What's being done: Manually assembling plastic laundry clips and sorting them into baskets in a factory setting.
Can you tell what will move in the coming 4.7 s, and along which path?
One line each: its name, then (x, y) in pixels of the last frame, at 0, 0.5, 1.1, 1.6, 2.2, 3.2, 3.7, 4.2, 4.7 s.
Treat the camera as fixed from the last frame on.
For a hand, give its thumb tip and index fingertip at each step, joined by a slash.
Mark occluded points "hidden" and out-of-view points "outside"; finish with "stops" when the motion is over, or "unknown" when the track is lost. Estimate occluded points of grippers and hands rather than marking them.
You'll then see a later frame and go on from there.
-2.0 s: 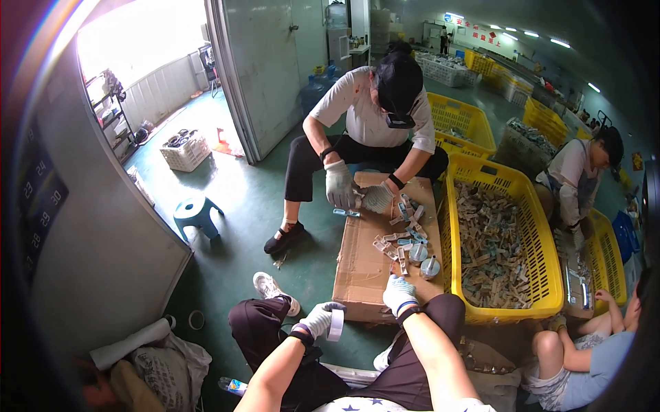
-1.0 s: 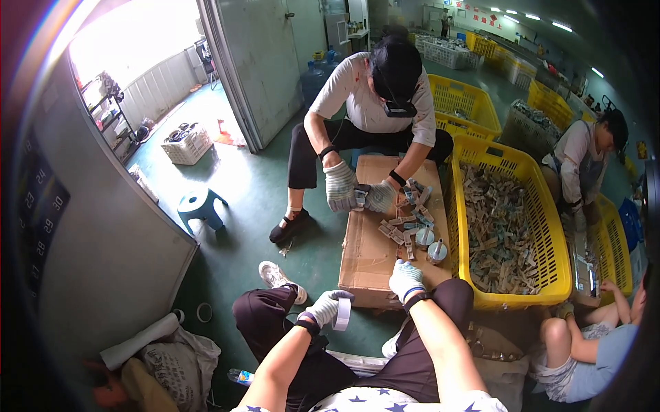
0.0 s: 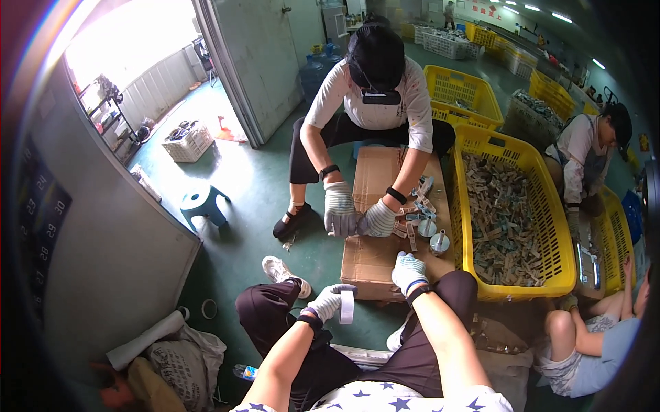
roll of clear tape: (346, 307) (345, 308) (347, 310) (351, 309) (353, 313) (354, 261) (365, 228) (366, 250) (363, 247)
utility knife: (402, 252) (402, 253) (401, 254) (370, 274) (353, 280) (418, 256) stops
left hand: (355, 297)/(356, 291) (354, 296)/(355, 291) (355, 299)/(356, 294) (356, 299)/(360, 293) (355, 302)/(360, 295) (349, 249)/(358, 240) (371, 210)/(366, 195) (367, 162)/(351, 156) (367, 160)/(357, 161)
right hand: (402, 268)/(406, 259) (403, 266)/(407, 258) (402, 269)/(404, 262) (376, 275)/(377, 273) (359, 284)/(360, 279) (356, 261)/(347, 262) (366, 232)/(358, 230) (358, 261)/(352, 258) (352, 258)/(350, 254)

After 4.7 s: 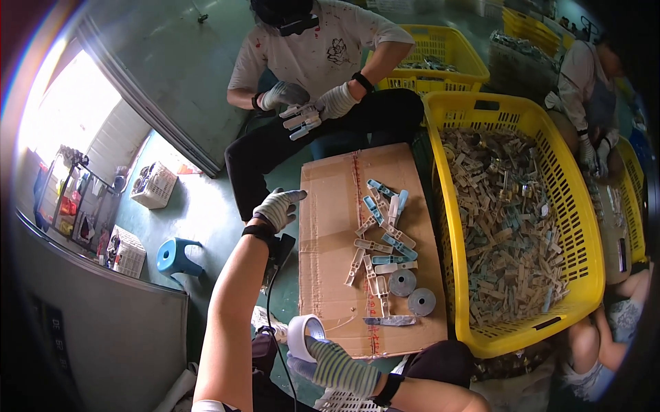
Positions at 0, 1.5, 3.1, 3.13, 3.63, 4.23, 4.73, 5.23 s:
roll of clear tape: (306, 338) (309, 319) (327, 367) (323, 368) (325, 364) (325, 367) stops
left hand: (304, 193)/(296, 191) (301, 185)/(283, 188) (317, 359)/(315, 336) (318, 359)/(315, 336) (320, 355)/(311, 329) (317, 354)/(314, 334) (311, 354)/(314, 343) (324, 364)/(329, 352)
right hand: (291, 364)/(294, 348) (296, 347)/(298, 332) (322, 367)/(316, 363) stops

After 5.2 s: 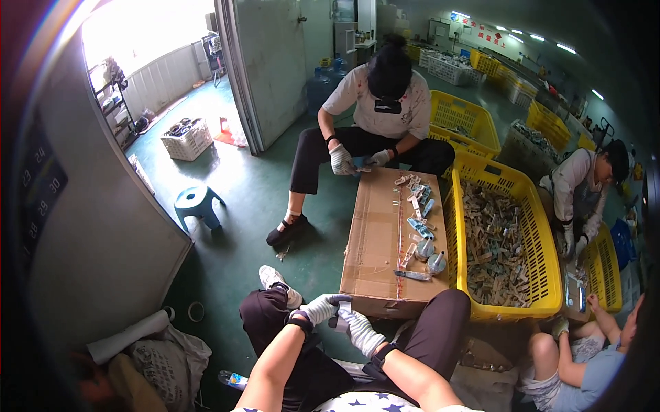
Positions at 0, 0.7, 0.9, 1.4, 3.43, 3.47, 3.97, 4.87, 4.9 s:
right hand: (344, 311)/(337, 310) (379, 303)/(379, 299) (397, 292)/(395, 290) stops

